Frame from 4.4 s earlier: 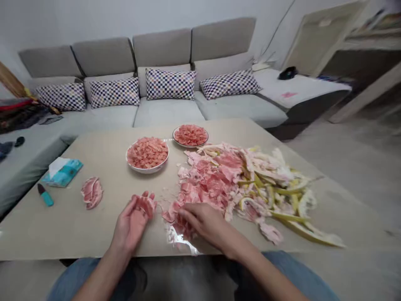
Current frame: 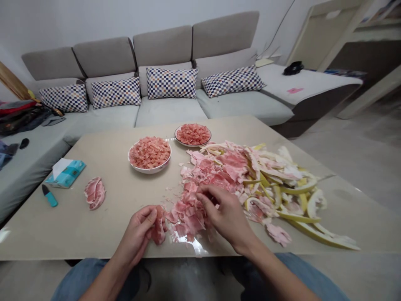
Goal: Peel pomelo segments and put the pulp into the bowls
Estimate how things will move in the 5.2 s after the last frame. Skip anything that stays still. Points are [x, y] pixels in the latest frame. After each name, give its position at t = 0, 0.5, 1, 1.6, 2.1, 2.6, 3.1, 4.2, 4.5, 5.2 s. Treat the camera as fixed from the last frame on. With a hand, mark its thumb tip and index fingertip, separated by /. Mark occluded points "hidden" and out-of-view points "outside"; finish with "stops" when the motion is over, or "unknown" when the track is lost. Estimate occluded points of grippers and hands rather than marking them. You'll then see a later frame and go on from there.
pink pomelo segment: [159, 225] [168, 226] [168, 227] [168, 232] [171, 235] [168, 228] [173, 231] [172, 244] [178, 253] [165, 223]
left hand: [160, 209]/[163, 220] [172, 220]/[175, 213] [176, 228]/[172, 220] [179, 236]/[181, 230] [180, 242]/[182, 240] [173, 235]/[172, 225] [169, 232]/[173, 233] [179, 253]/[175, 246] [176, 246]/[174, 249] [169, 227]/[168, 225]
right hand: [198, 195]/[195, 201] [190, 207]/[196, 214] [194, 205]/[191, 207] [183, 225]/[182, 232] [185, 237]/[180, 242] [178, 225]/[180, 230] [177, 225]/[182, 232] [180, 243]/[177, 246] [181, 218]/[183, 224] [178, 228]/[170, 215]

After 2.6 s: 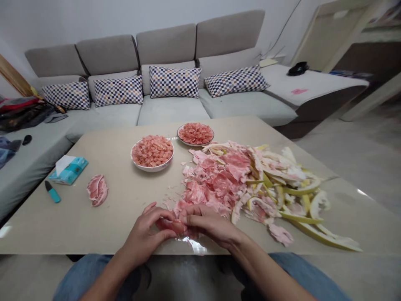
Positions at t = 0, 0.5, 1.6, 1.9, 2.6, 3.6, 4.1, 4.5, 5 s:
pink pomelo segment: [172, 226] [177, 228] [176, 241] [182, 250] [169, 220] [163, 218] [159, 220] [151, 218] [154, 218]
left hand: [177, 232]/[175, 222] [172, 229]/[177, 230] [182, 250]/[179, 243] [179, 243]/[177, 246] [173, 224]/[171, 223] [169, 219]/[170, 216] [168, 216]/[169, 224] [162, 209]/[165, 210] [169, 214]/[168, 213]
right hand: [181, 222]/[183, 227] [181, 222]/[186, 229] [183, 240]/[180, 244] [184, 215]/[187, 221] [181, 226]/[173, 212] [173, 213]/[172, 212] [170, 216]/[169, 217] [174, 213]/[172, 216] [172, 217]/[169, 215]

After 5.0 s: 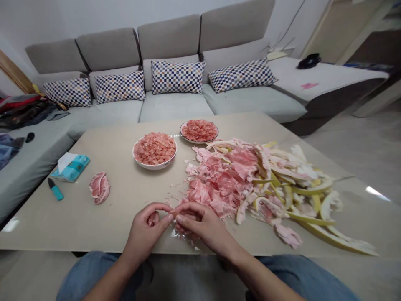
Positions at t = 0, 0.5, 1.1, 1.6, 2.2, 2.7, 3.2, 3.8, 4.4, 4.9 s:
pink pomelo segment: [157, 218] [161, 219] [164, 219] [162, 217] [156, 212] [141, 203] [144, 203] [161, 209] [155, 205] [146, 155]
left hand: [172, 214]/[171, 212] [174, 217]/[172, 214] [174, 219]/[174, 218] [173, 216]/[173, 216] [171, 208]/[170, 208] [150, 188]/[155, 187] [155, 191]/[159, 191] [172, 208]/[174, 205] [167, 204]/[168, 201] [156, 156]/[158, 154]
right hand: [176, 217]/[173, 215] [175, 217]/[173, 215] [183, 217]/[179, 217] [185, 212]/[180, 211] [181, 200]/[180, 199] [153, 145]/[149, 146] [160, 191]/[156, 185] [173, 206]/[173, 209] [196, 195]/[198, 204] [200, 200]/[192, 199]

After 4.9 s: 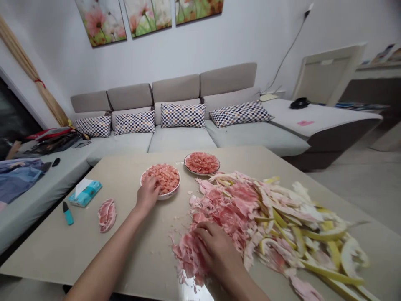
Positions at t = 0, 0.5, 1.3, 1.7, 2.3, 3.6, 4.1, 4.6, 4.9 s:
pink pomelo segment: [152, 185] [153, 208] [153, 254] [155, 248] [174, 269] [174, 241] [181, 212] [179, 213] [180, 216]
left hand: [161, 187]/[163, 185] [151, 188]/[159, 190] [159, 266]/[162, 246] [164, 257]/[165, 238] [179, 275]/[184, 251] [171, 233]/[176, 228] [182, 211]/[183, 208] [179, 210]/[179, 209] [180, 211]/[181, 211]
right hand: [201, 235]/[193, 235] [195, 238]/[190, 236] [157, 274]/[160, 258] [166, 275]/[162, 256] [183, 276]/[175, 275] [186, 236]/[181, 233] [180, 216]/[179, 210] [185, 207]/[181, 210] [184, 211]/[181, 215]

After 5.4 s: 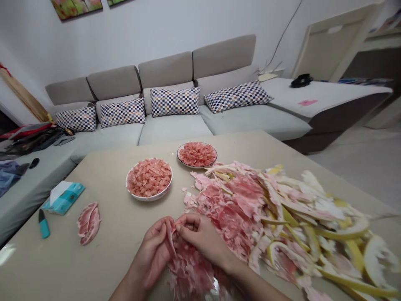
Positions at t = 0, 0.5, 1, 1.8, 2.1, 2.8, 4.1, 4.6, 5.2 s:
pink pomelo segment: [170, 237] [169, 235] [164, 231] [166, 234] [167, 238] [168, 242] [161, 231] [166, 238] [166, 238]
left hand: [168, 224]/[172, 225] [171, 226]/[174, 223] [162, 221]/[172, 223] [168, 225]/[170, 229] [167, 225]/[171, 234] [168, 229]/[172, 237] [169, 233]/[168, 221] [175, 240]/[173, 234] [175, 241]/[172, 236]
right hand: [173, 226]/[175, 233] [174, 228]/[172, 235] [180, 219]/[181, 225] [171, 228]/[172, 233] [173, 229]/[177, 235] [175, 236]/[182, 238] [187, 231]/[178, 232] [177, 238]/[175, 223] [177, 227]/[178, 230]

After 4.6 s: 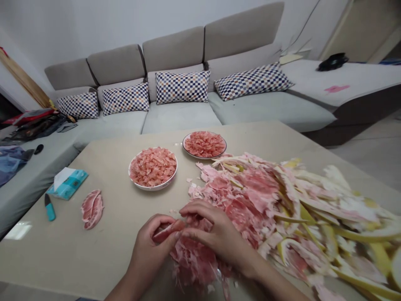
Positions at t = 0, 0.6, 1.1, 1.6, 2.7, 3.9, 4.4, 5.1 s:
pink pomelo segment: [170, 230] [170, 230] [169, 230] [164, 222] [151, 220] [151, 237] [154, 247] [157, 248]
left hand: [180, 232]/[178, 226] [180, 234]/[177, 228] [180, 232]/[177, 226] [174, 223]/[171, 218] [161, 217]/[165, 213] [161, 220]/[162, 222] [162, 230]/[165, 232] [169, 227]/[173, 223]
right hand: [182, 231]/[180, 215] [183, 220]/[184, 223] [180, 222]/[179, 220] [188, 204]/[184, 203] [161, 207]/[164, 206] [158, 218]/[160, 221] [161, 227]/[163, 228] [171, 227]/[170, 225]

